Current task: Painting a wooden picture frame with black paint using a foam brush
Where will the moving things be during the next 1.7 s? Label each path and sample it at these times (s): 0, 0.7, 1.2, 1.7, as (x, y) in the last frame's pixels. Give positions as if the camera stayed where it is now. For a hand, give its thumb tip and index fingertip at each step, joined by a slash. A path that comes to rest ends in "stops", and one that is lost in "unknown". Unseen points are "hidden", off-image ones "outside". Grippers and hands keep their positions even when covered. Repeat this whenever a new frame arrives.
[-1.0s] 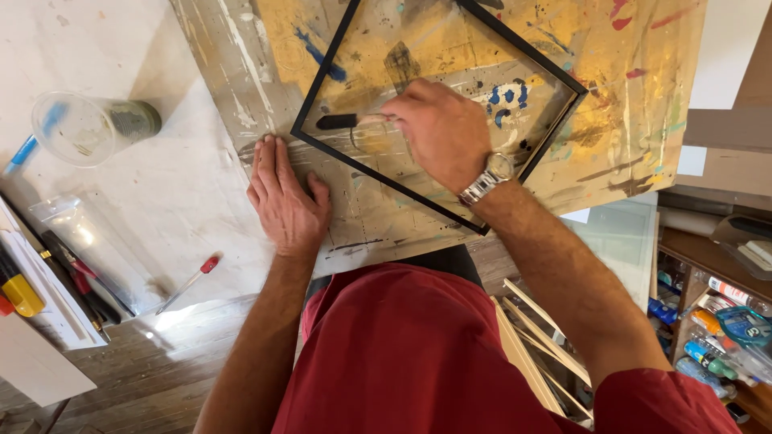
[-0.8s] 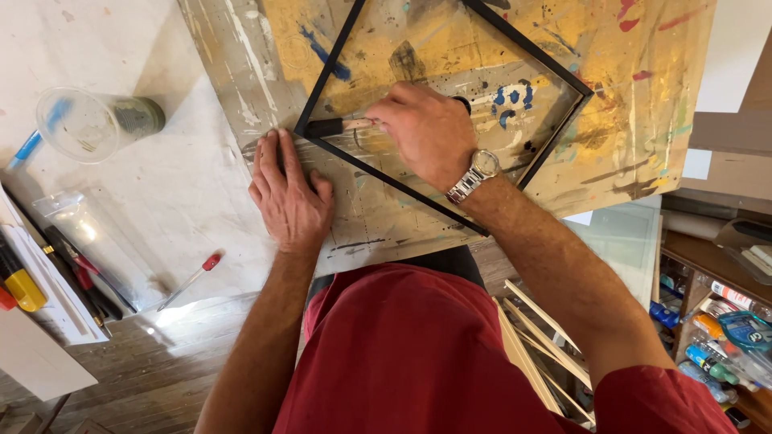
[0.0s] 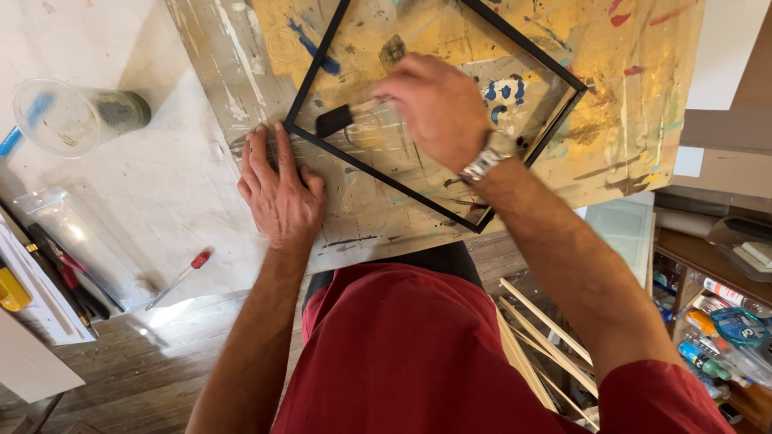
black foam brush with wooden handle: (358, 110) (500, 200) (507, 172) (480, 188)
right hand: (379, 90)/(376, 89) (502, 188)/(506, 190) (516, 133)/(524, 149) (460, 153)/(485, 164)

